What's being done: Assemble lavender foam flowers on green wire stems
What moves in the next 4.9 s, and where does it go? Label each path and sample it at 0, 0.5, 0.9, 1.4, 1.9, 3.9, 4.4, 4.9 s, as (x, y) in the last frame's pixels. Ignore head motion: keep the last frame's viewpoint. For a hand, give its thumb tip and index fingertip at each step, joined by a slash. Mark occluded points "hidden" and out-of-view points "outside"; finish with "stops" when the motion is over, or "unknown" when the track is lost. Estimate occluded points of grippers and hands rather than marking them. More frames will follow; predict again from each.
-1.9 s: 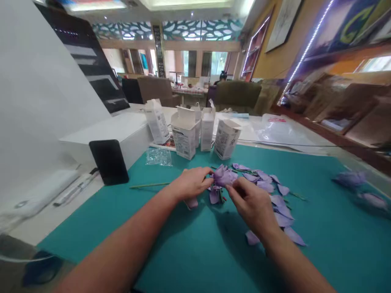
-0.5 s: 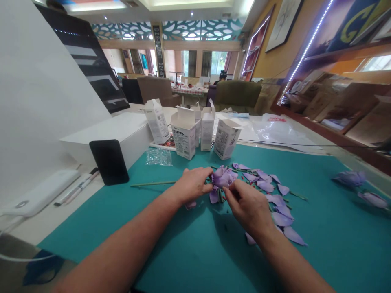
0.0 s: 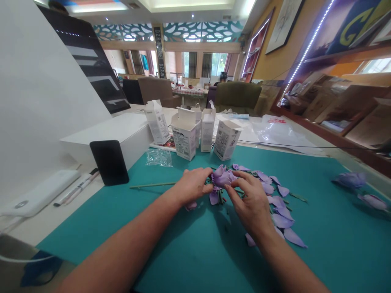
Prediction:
lavender flower with bud on green stem: (216, 179) (216, 178) (216, 179) (216, 179) (216, 177) (247, 195) (231, 191) (235, 225)
right hand: (227, 186)/(229, 189) (227, 184)/(229, 189) (227, 183)/(228, 189) (226, 186)/(227, 190) (226, 186)/(230, 186) (220, 196)/(211, 198) (218, 205)/(212, 202) (214, 204)/(206, 200)

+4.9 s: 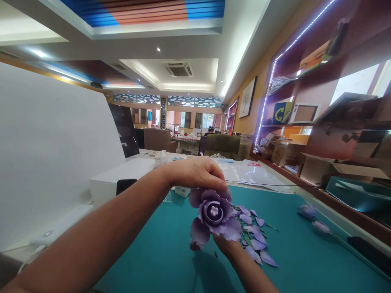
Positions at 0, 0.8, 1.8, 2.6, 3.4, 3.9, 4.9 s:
lavender flower with bud on green stem: (214, 216) (223, 199) (214, 182) (215, 184) (221, 187) (283, 197) (336, 234)
left hand: (229, 190)/(222, 198) (216, 172)/(212, 177) (213, 197)/(214, 196) (213, 192)/(217, 201) (220, 200)/(222, 194) (213, 202)/(214, 203) (211, 205)/(209, 209)
right hand: (206, 221)/(201, 218) (207, 213)/(201, 214) (202, 207)/(203, 215) (204, 211)/(205, 218) (217, 216)/(217, 219) (295, 227)/(290, 229) outside

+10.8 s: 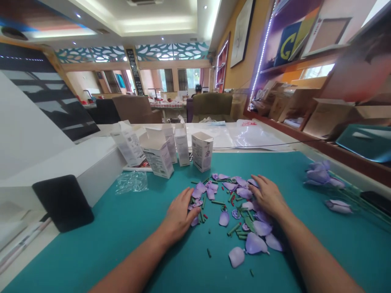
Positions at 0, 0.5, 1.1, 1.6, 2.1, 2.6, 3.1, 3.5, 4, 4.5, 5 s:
pile of lavender petals and green stem pieces: (233, 212) (235, 211) (224, 204) (226, 207) (220, 209) stops
small green stem piece: hidden hidden hidden hidden hidden hidden (253, 207) (252, 207) (215, 209) (190, 206) (189, 208)
left hand: (198, 208)/(195, 190) (214, 223)/(209, 196) (260, 280)/(263, 244) (225, 247)/(227, 215) (201, 177)/(201, 172) (210, 185)/(213, 179) (197, 191)/(203, 188) (204, 207)/(212, 210) (209, 218)/(215, 217) (192, 198)/(192, 201) (192, 196)/(195, 201)
right hand: (250, 186)/(250, 178) (244, 189)/(240, 181) (247, 196)/(244, 189) (245, 190)/(242, 183) (232, 173)/(226, 172) (222, 180)/(217, 176) (260, 223)/(256, 227) (263, 225)/(256, 226) (225, 217)/(224, 217) (224, 193)/(223, 195) (220, 200)/(218, 204)

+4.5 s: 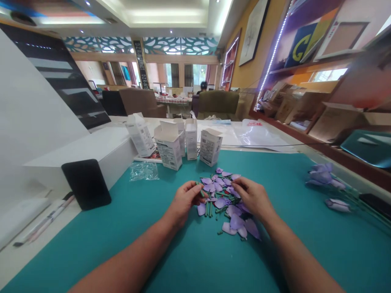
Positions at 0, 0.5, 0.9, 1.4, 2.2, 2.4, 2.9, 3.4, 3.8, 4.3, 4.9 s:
small red connector piece: hidden hidden hidden hidden hidden hidden hidden hidden (220, 188) (212, 188) (210, 190)
left hand: (203, 185)/(202, 189) (203, 183)/(204, 189) (206, 187)/(207, 191) (209, 195)/(213, 194) (203, 190)/(206, 189) (203, 189)/(206, 190) (204, 191)/(207, 191) (203, 190)/(206, 191) (205, 193)/(209, 194) (206, 195)/(212, 196) (207, 195)/(212, 196)
right hand: (231, 184)/(229, 186) (225, 192)/(223, 195) (228, 192)/(226, 195) (220, 190)/(218, 190) (233, 192)/(230, 192) (231, 194)/(228, 193) (227, 190)/(227, 194) (229, 189)/(227, 191) (222, 187)/(220, 188) (212, 187)/(211, 187) (210, 188)/(210, 194)

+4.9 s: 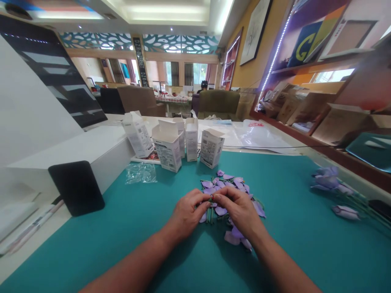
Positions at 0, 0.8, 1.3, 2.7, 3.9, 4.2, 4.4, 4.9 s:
small green connector piece: hidden hidden hidden (230, 195) (215, 195) (215, 195) stops
left hand: (210, 202)/(215, 203) (209, 202)/(212, 211) (208, 202)/(210, 212) (208, 201)/(211, 197) (207, 200)/(210, 204) (207, 199)/(212, 203) (208, 200)/(212, 205) (208, 203)/(208, 211)
right hand: (213, 195)/(213, 201) (212, 197)/(212, 202) (211, 198)/(211, 205) (231, 196)/(229, 198) (218, 194)/(214, 192) (218, 195)/(214, 192) (217, 194)/(214, 193) (216, 197)/(214, 198)

